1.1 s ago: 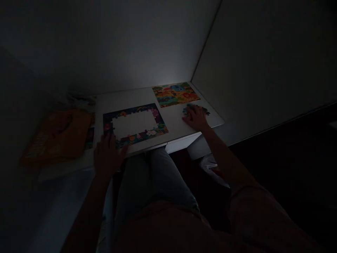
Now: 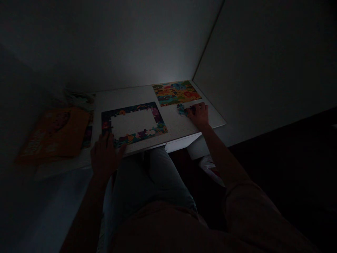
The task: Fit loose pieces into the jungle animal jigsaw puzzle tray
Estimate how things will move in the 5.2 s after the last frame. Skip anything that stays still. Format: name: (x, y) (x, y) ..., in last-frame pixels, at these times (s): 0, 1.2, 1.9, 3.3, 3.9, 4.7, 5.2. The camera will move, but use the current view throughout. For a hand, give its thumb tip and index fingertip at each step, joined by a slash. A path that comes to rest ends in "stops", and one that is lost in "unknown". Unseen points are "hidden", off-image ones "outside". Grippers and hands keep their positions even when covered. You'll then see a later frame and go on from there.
dark blue puzzle piece: hidden hidden (125, 101) (130, 103) (129, 105) (128, 115) (119, 117)
orange and teal puzzle piece: hidden (150, 102) (124, 101) (109, 98) (104, 96) (107, 96) (108, 95)
left hand: (122, 143)/(112, 134) (129, 107)/(129, 108) (129, 100)/(130, 103) (116, 95)/(114, 98) (110, 92)/(107, 95) (112, 92)/(109, 96) (112, 95)/(109, 96)
right hand: (188, 110)/(191, 108) (148, 94)/(153, 98) (132, 103)/(135, 100) (136, 103)/(138, 103) (136, 105)/(141, 103) (140, 122)/(139, 117) (131, 123)/(128, 117)

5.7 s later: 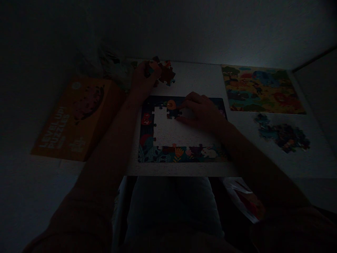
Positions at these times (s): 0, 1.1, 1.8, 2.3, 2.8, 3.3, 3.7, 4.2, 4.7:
brown puzzle piece: (167, 74) (183, 91) (190, 86) (192, 108) (183, 112) (182, 111) (182, 108) (182, 110) (182, 116)
orange and teal puzzle piece: (153, 67) (174, 79) (157, 64) (157, 66) stops
left hand: (162, 66)/(154, 68) (182, 87)/(175, 84) (166, 69)/(163, 65) (166, 70)/(164, 70) (168, 69)/(166, 69) (169, 64)/(167, 68) (173, 68)/(171, 67) (171, 66)/(164, 69) (171, 67)/(162, 70)
right hand: (178, 118)/(175, 109) (185, 99)/(189, 98) (188, 96)/(192, 96) (187, 102)/(189, 98) (186, 107)/(183, 102) (185, 110)/(185, 103) (183, 112)/(193, 111) (184, 121)/(181, 106) (183, 125)/(182, 111)

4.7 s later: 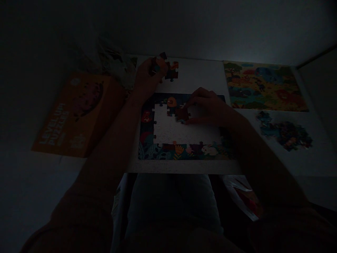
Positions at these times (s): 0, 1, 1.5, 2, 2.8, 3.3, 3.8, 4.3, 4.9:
brown puzzle piece: (182, 114) (161, 135) stops
blue puzzle piece with orange edge: (172, 70) (175, 69) (175, 69) (175, 69) (175, 69) (186, 81) (192, 83) (193, 102) (178, 120)
orange and teal puzzle piece: (159, 63) (161, 60) (162, 60) (162, 60) (162, 60) (174, 70) (174, 72) (161, 67) (161, 66)
left hand: (171, 63)/(163, 66) (166, 65)/(164, 65) (167, 64)/(165, 63) (165, 65)/(165, 63) (165, 66)/(165, 64) (184, 76)/(174, 79) (185, 76)/(174, 80) (172, 64)/(166, 70) (173, 65)/(166, 69)
right hand: (183, 122)/(183, 108) (166, 142)/(163, 131) (163, 140)/(157, 125) (162, 142)/(159, 129) (163, 138)/(159, 135) (200, 82)/(203, 81) (192, 89)/(197, 89) (187, 96)/(189, 91) (173, 119)/(178, 112)

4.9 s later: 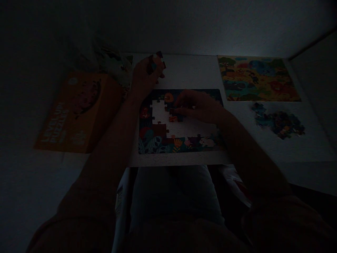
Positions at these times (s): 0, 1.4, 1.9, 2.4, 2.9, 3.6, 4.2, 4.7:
blue puzzle piece with orange edge: (175, 115) (173, 131) (172, 119) (172, 117) stops
orange and teal puzzle piece: (156, 63) (158, 62) (158, 62) (159, 63) (158, 63) (173, 71) (183, 90) (186, 85)
left hand: (168, 61)/(161, 66) (170, 56)/(163, 66) (169, 57)/(161, 67) (162, 62)/(163, 67) (162, 59)/(163, 66) (179, 75)/(172, 79) (184, 83)/(178, 81) (184, 86)/(172, 84)
right hand: (170, 113)/(175, 107) (170, 130)/(171, 126) (167, 116)/(168, 111) (169, 119)/(167, 108) (173, 123)/(169, 113) (183, 94)/(185, 76) (183, 98)/(182, 82) (183, 91)/(187, 88)

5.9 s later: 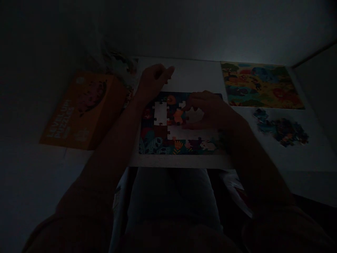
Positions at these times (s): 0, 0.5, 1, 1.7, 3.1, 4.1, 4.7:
orange and teal puzzle piece: (180, 116) (175, 131) stops
left hand: (179, 65)/(168, 81) (177, 75)/(168, 85) (176, 75)/(169, 85) (180, 76)/(169, 85) (176, 75)/(169, 84) (177, 76)/(166, 84) (172, 81)/(167, 86)
right hand: (180, 127)/(184, 114) (179, 142)/(176, 125) (179, 136)/(172, 129) (179, 133)/(171, 124) (177, 129)/(168, 120) (262, 104)/(265, 100) (275, 139)/(284, 135)

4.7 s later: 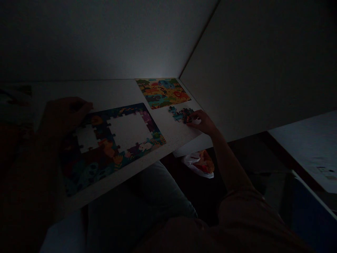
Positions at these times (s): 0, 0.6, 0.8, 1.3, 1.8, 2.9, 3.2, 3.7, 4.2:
dark multicolored puzzle piece: (191, 121) (157, 114) (120, 114) (119, 124) stops
right hand: (187, 123)/(189, 119) (158, 114)/(161, 110) (117, 116)/(124, 112) (114, 125)/(118, 122) (118, 131)/(115, 123) (116, 130)/(116, 122) (114, 130)/(116, 121) (115, 132)/(116, 121) (119, 132)/(114, 119)

